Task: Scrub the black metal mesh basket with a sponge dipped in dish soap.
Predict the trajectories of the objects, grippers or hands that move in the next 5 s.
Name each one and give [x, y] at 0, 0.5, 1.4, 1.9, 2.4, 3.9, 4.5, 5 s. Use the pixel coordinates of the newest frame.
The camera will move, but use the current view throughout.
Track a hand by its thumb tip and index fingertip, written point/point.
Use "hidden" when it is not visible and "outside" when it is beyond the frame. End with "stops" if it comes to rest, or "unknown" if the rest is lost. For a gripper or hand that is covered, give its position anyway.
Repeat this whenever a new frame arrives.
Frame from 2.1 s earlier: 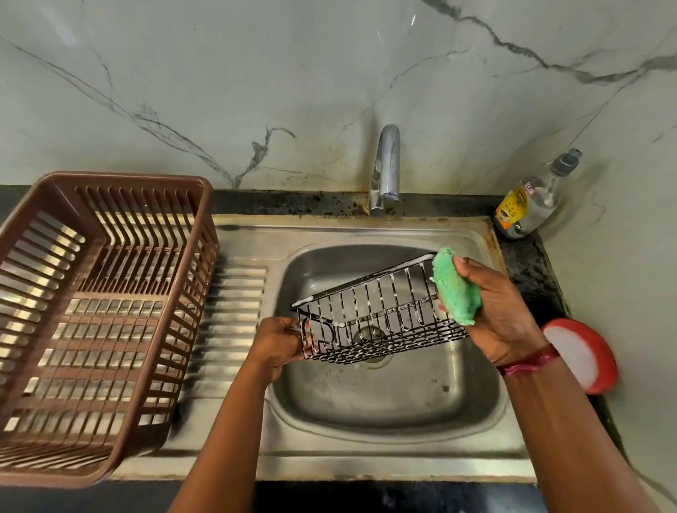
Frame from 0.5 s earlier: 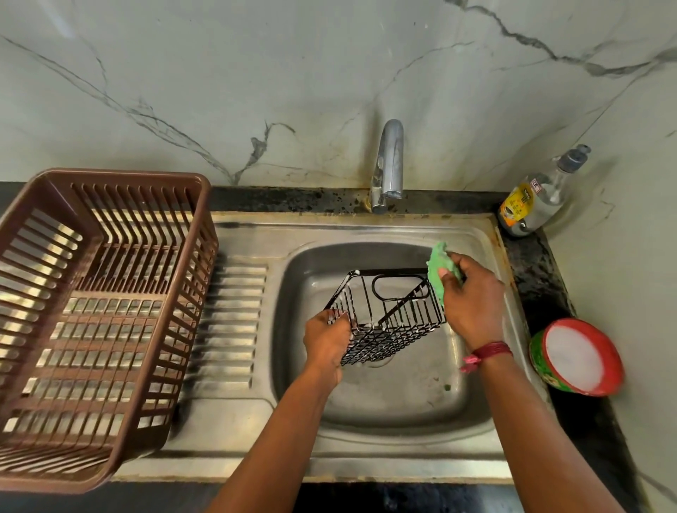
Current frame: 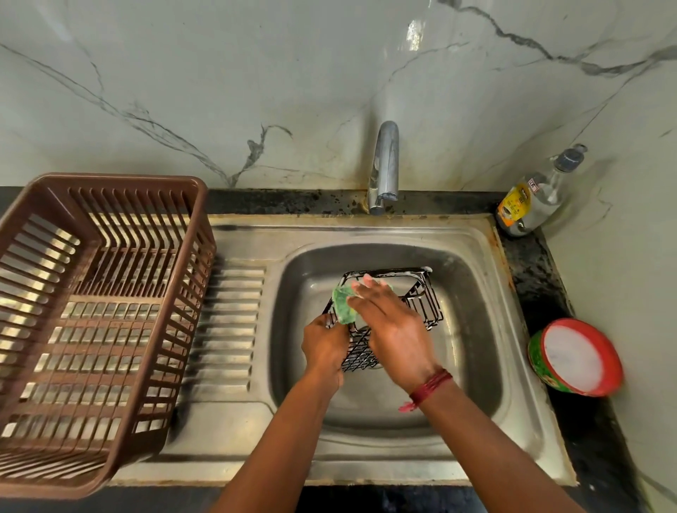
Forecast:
black metal mesh basket: [383, 315] [374, 309] [369, 317] [361, 313] [355, 313] [337, 309] [357, 313] [356, 317]
green sponge: [347, 300] [369, 298] [418, 302] [415, 306] [404, 308] [372, 266] [409, 300] [419, 317]
left hand: [353, 318]/[354, 318] [348, 310]/[340, 315] [342, 328]/[340, 325] [310, 308]/[320, 311] [360, 314]/[300, 296] [339, 305]/[283, 294] [340, 298]/[290, 293] [337, 301]/[282, 302]
right hand: [387, 319]/[353, 298] [402, 332]/[376, 299] [422, 288]/[409, 289] [417, 291]/[406, 289] [407, 290]/[395, 290] [389, 294]/[376, 266] [438, 339]/[417, 307] [428, 344]/[421, 316]

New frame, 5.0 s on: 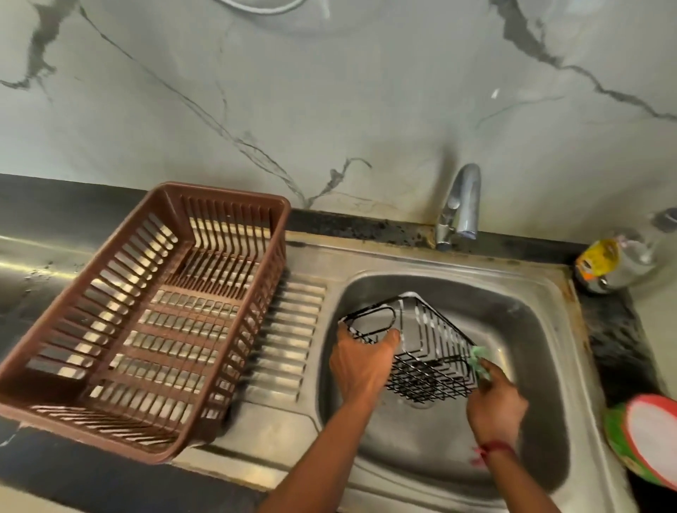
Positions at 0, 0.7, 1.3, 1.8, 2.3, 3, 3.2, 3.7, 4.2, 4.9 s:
black metal mesh basket: [413, 349] [406, 343] [433, 354] [432, 341] [416, 336] [413, 352] [418, 355] [413, 360] [416, 355] [406, 344]
green sponge: [478, 362] [449, 360] [522, 352] [521, 361] [504, 368] [447, 273] [410, 294] [404, 326] [403, 331] [408, 360]
left hand: [396, 329]/[341, 321] [396, 334]/[338, 326] [384, 319]/[375, 340] [405, 326]/[368, 308] [399, 341]/[370, 319] [415, 358]/[363, 322] [424, 355]/[364, 320] [424, 357]/[363, 323] [415, 355]/[359, 323] [402, 345]/[350, 325]
right hand: [485, 392]/[480, 361] [478, 394]/[456, 359] [522, 346]/[507, 340] [520, 373]/[508, 359] [514, 376]/[498, 372] [454, 299]/[448, 279] [429, 329]/[409, 296] [423, 353]/[403, 332] [421, 370]/[401, 335] [424, 382]/[401, 369]

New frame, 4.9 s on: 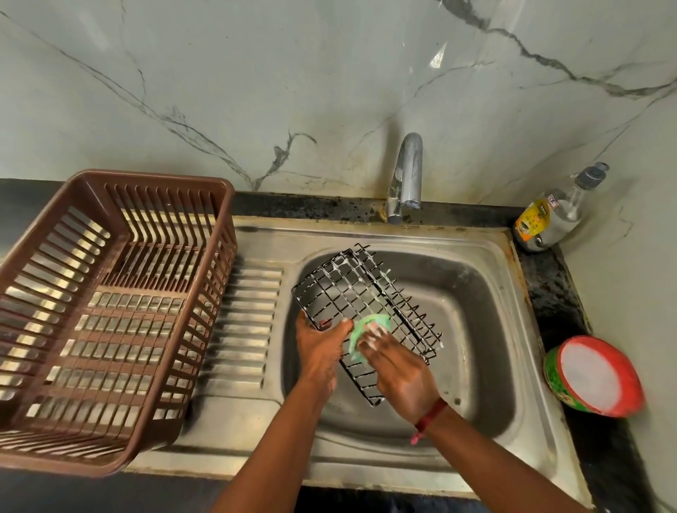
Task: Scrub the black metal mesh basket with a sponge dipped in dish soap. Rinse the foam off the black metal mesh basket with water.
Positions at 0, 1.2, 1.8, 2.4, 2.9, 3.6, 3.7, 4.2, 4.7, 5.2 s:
black metal mesh basket: [365, 317] [351, 310] [352, 309] [368, 323] [423, 331] [498, 333] [492, 330] [407, 320] [367, 318] [362, 320]
green sponge: [367, 333] [421, 318] [388, 369] [427, 333] [521, 351] [559, 353] [562, 353] [585, 360] stops
chrome tap handle: [394, 198] [394, 198] [394, 198] [394, 198] [394, 198] [394, 198] [394, 198] [394, 198] [394, 198] [382, 209]
left hand: [361, 319]/[310, 306] [350, 315]/[292, 306] [350, 314]/[287, 309] [388, 342]/[313, 314] [457, 374]/[372, 320] [540, 372]/[425, 323] [534, 368]/[418, 323] [430, 357]/[353, 308] [382, 331]/[313, 303] [381, 330]/[312, 309]
right hand: [384, 352]/[361, 342] [446, 354]/[424, 323] [407, 398]/[389, 373] [440, 340]/[445, 328] [540, 359]/[548, 349] [585, 375]/[583, 371] [596, 375]/[586, 361] [475, 332]/[473, 321] [416, 241]/[410, 228] [381, 242]/[380, 212]

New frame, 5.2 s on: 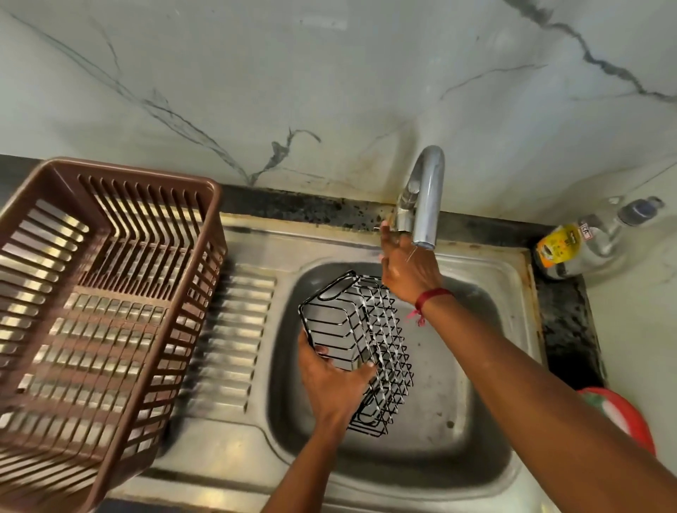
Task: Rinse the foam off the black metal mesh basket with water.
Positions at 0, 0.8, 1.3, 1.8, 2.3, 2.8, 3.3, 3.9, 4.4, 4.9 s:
black metal mesh basket: [358, 347] [357, 361] [365, 347] [366, 344] [370, 347] [372, 339] [368, 339] [376, 342] [374, 340] [377, 346]
left hand: [377, 362]/[304, 329] [371, 369]/[298, 340] [379, 359]/[316, 313] [390, 364]/[340, 296] [396, 369]/[353, 292] [396, 362]/[345, 291] [388, 363]/[327, 298] [387, 363]/[329, 296] [391, 364]/[332, 296] [387, 378]/[335, 306]
right hand: [385, 258]/[387, 223] [382, 289]/[383, 282] [383, 277]/[394, 275] [391, 299]/[378, 270] [403, 293]/[378, 270] [415, 280]/[399, 260] [412, 280]/[409, 261] [400, 256]/[397, 282] [378, 283]/[377, 269] [378, 284]/[379, 264]

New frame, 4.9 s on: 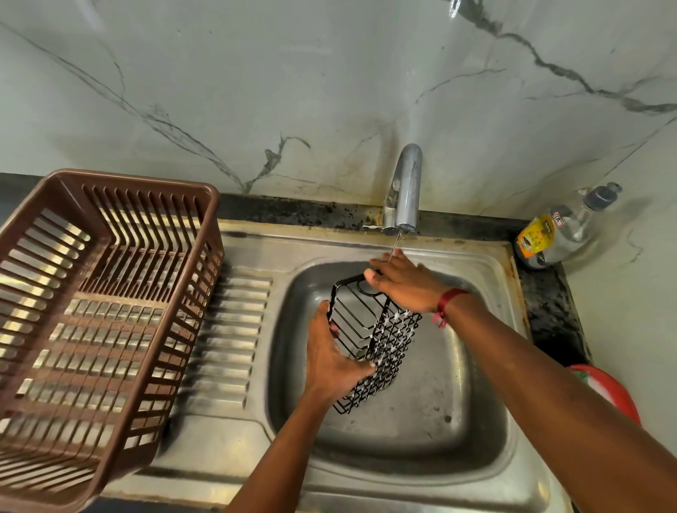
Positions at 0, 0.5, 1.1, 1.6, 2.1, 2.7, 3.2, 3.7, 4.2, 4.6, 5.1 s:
black metal mesh basket: [370, 335] [376, 330] [374, 319] [361, 308] [359, 301] [352, 298] [350, 298] [352, 303] [384, 311] [391, 320] [383, 307]
left hand: [381, 364]/[329, 299] [375, 364]/[334, 303] [385, 317]/[321, 283] [363, 293]/[309, 278] [355, 288]/[303, 269] [340, 289]/[284, 273] [327, 298]/[283, 279] [327, 305]/[314, 288] [312, 322]/[327, 327] [378, 304]/[346, 296] [367, 286]/[346, 306]
right hand: [368, 274]/[369, 258] [389, 263]/[387, 269] [372, 240]/[381, 276] [364, 251]/[353, 235] [376, 254]/[372, 237] [388, 274]/[391, 256] [407, 285]/[412, 271] [398, 279]/[399, 257] [416, 257]/[430, 270] [370, 266]/[392, 279] [358, 252]/[354, 243]

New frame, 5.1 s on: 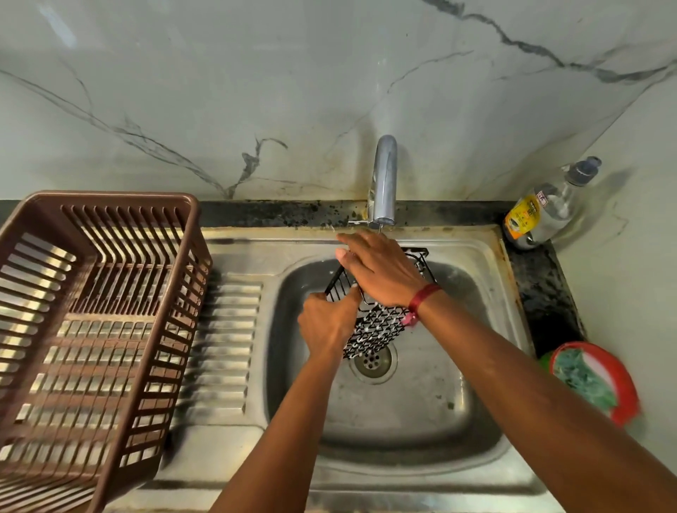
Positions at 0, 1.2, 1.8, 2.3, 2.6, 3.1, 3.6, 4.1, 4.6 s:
black metal mesh basket: [373, 301] [358, 304] [365, 313] [365, 310] [366, 312] [357, 303] [355, 299] [349, 295] [342, 291]
left hand: [356, 282]/[337, 303] [342, 291]/[338, 314] [343, 289]/[337, 315] [339, 294]/[333, 318] [344, 292]/[339, 317] [319, 297]/[326, 309] [358, 281]/[294, 278] [331, 274]/[281, 279] [316, 271]/[266, 279]
right hand: [342, 250]/[339, 240] [373, 283]/[370, 245] [351, 233]/[351, 254] [375, 223]/[380, 250] [356, 234]/[362, 257] [383, 240]/[376, 245] [369, 247]/[372, 255] [355, 235]/[346, 215] [359, 259]/[366, 239]

